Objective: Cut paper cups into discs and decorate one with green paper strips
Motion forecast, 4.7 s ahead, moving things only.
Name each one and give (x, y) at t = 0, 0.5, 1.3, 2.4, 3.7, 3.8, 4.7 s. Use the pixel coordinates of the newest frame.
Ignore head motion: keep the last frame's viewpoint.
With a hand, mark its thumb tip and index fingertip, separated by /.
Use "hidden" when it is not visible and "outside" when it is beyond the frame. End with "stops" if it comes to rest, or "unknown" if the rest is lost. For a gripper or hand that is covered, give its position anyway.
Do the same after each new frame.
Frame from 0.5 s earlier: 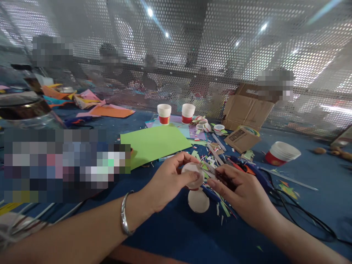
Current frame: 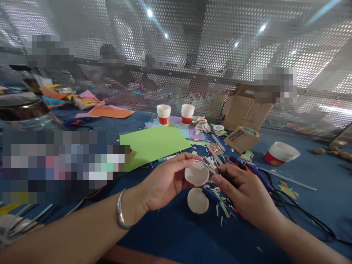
white paper cup bottom: (197, 173) (199, 176) (201, 182) (203, 184) stops
red-handled scissors: (219, 175) (222, 177) (225, 180) stops
left hand: (197, 159)/(202, 160) (198, 164)/(200, 165) (203, 168)/(201, 171) (202, 169)/(201, 171) (201, 168)/(199, 174) stops
right hand: (212, 175)/(214, 181) (214, 179)/(217, 184) (215, 180)/(223, 191) (215, 179)/(222, 192) (216, 182)/(228, 195) (216, 181)/(228, 195) (217, 182)/(232, 191)

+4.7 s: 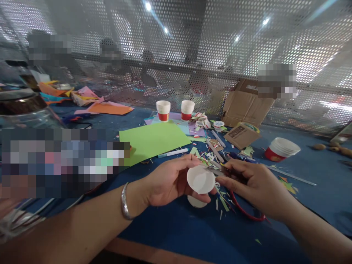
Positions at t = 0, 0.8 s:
white paper cup bottom: (201, 179) (205, 188)
left hand: (200, 160)/(200, 166) (209, 168)/(211, 176)
right hand: (216, 176)/(231, 186) (211, 180)/(215, 184)

